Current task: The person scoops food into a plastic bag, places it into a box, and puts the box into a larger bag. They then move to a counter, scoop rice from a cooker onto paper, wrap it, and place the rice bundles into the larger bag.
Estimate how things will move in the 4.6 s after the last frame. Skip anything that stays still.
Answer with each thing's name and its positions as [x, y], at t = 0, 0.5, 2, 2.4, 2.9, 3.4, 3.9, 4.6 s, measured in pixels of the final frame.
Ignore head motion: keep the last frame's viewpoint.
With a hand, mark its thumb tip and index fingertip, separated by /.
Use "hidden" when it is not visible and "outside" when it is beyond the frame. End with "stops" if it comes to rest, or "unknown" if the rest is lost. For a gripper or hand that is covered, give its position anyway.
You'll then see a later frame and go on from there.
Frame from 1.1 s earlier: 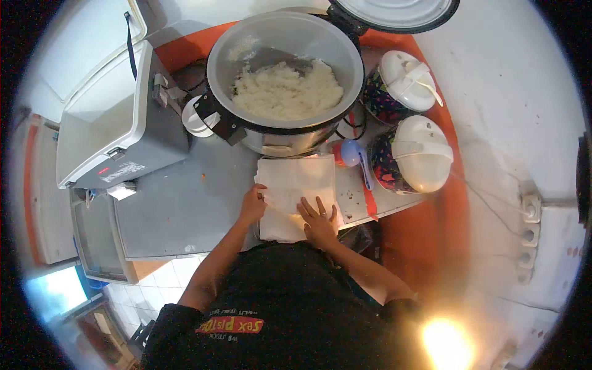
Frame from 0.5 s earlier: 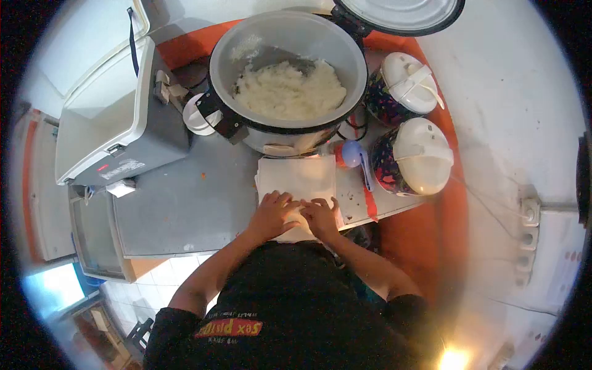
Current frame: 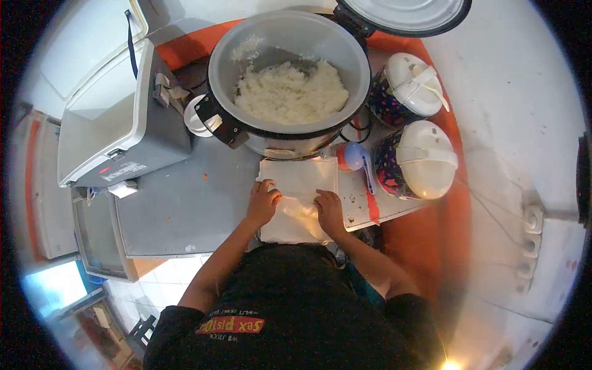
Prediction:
rice bundle in white wrapping paper: [296, 208] [294, 206] [279, 203] [299, 213] [317, 223] [366, 258] [403, 288] [198, 202]
left hand: [282, 195]/[279, 192] [283, 197]/[284, 190] [267, 213]/[271, 200] [200, 181]/[203, 172] [202, 177]/[203, 172] [314, 198]/[320, 191] [309, 274]/[321, 273] [195, 199]/[192, 193]
right hand: [314, 200]/[316, 198] [311, 200]/[312, 194] [266, 208]/[279, 187] [289, 215]/[299, 196] [309, 221]/[320, 207] [366, 253]/[376, 246] [406, 281]/[414, 278] [270, 186]/[274, 172]

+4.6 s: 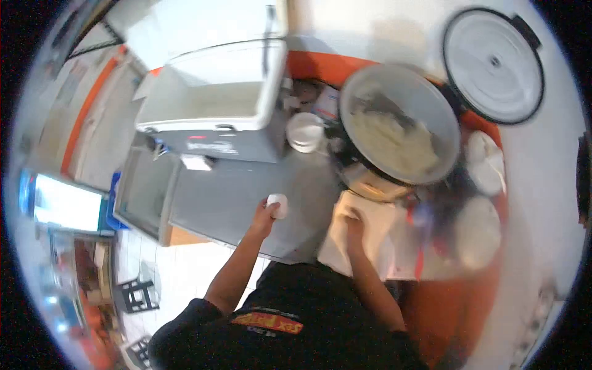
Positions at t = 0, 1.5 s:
left hand: [277, 201]/[272, 195] [200, 165]/[201, 159]
right hand: [351, 215]/[357, 205] [425, 254]/[433, 254]

